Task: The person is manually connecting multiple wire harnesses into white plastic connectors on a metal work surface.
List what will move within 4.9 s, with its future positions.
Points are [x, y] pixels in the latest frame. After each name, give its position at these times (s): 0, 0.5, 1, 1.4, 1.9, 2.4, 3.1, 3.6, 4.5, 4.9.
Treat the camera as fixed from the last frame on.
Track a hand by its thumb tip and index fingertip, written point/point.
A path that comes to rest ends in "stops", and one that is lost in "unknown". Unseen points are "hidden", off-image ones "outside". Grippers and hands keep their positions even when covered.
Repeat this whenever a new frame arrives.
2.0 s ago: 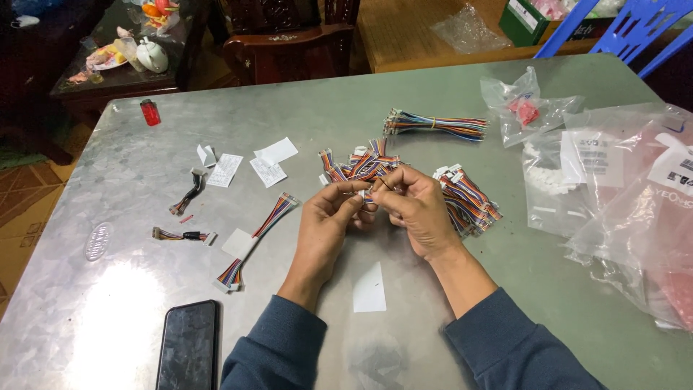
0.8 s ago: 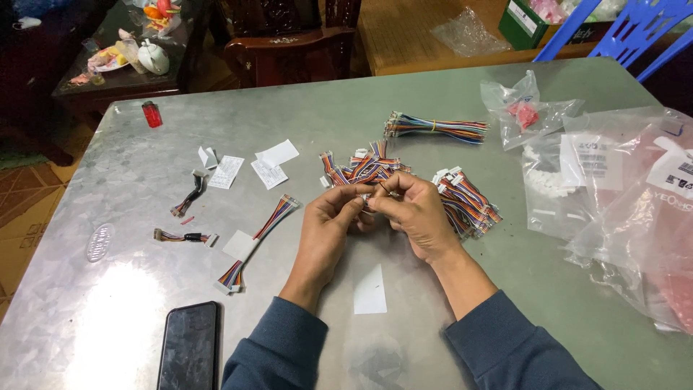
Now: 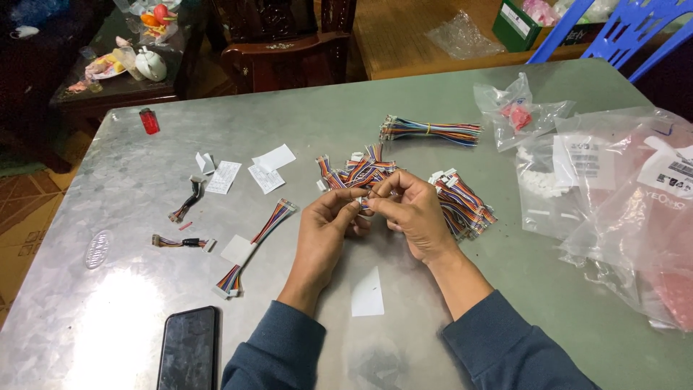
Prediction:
multicolored wire harness: hidden hidden hidden hidden hidden [393, 194] [403, 175] [371, 181] [364, 187] [366, 191]
left hand: [355, 204]/[364, 192] [358, 203]/[365, 191] [358, 203]/[366, 191] [355, 203]/[365, 191] [352, 199]/[358, 180] [341, 218]/[335, 182] [362, 209]/[363, 201] [356, 199]/[367, 204] [360, 205]/[368, 210] [361, 209]/[370, 216]
right hand: [366, 203]/[379, 199] [371, 205]/[380, 204] [371, 211]/[377, 208] [366, 206]/[374, 200] [379, 201]/[385, 192] [405, 188]/[402, 180] [405, 172]/[406, 168] [385, 176]/[381, 183] [368, 187]/[366, 199] [367, 188]/[371, 189]

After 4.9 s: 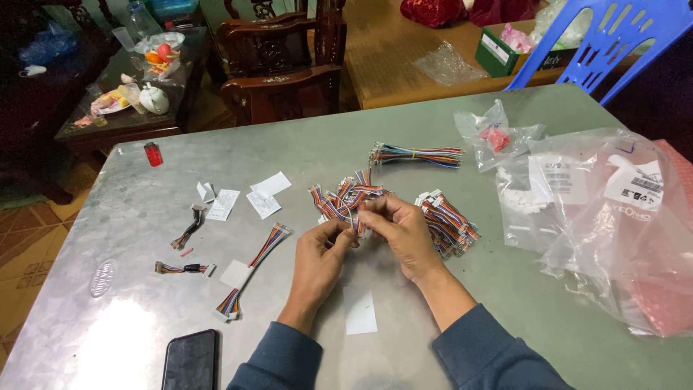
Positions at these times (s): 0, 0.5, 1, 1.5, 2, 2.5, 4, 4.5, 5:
multicolored wire harness: [356, 213] [384, 200] [380, 206] [365, 210] stops
left hand: [352, 231]/[361, 237] [348, 242]/[340, 236] [344, 229]/[340, 223] [345, 219]/[344, 211] [350, 222]/[350, 214] [340, 218]/[341, 207] [348, 225]/[351, 210] stops
right hand: [356, 211]/[361, 211] [372, 206]/[373, 204] [366, 217]/[369, 212] [353, 219]/[361, 222] [355, 220]/[360, 215] [353, 220]/[356, 215] [359, 224]/[363, 220] stops

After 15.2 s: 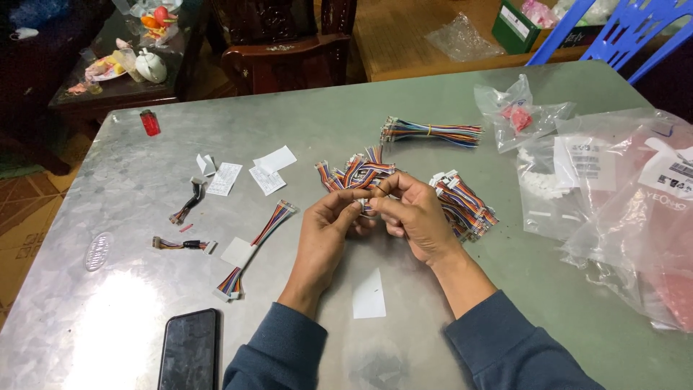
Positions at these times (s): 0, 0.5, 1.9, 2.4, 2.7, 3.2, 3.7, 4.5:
multicolored wire harness: [375, 196] [374, 198] [374, 200] [374, 199] [373, 200] [370, 201] [448, 188] hidden
loose pile of wire harnesses: [358, 173] [358, 173] [358, 173] [358, 173] [358, 173] [358, 173] [358, 173] [351, 188]
left hand: [356, 203]/[366, 192] [359, 206]/[366, 193] [360, 206]/[369, 195] [360, 205]/[369, 195] [358, 205]/[368, 195] [358, 206]/[367, 195] [368, 216]/[358, 189] [360, 218]/[354, 210]
right hand: [370, 203]/[377, 198] [374, 203]/[382, 202] [375, 210]/[383, 210] [376, 208]/[383, 209] [375, 204]/[380, 203] [370, 207]/[374, 204] [431, 183]/[443, 181] [409, 185]/[409, 178]

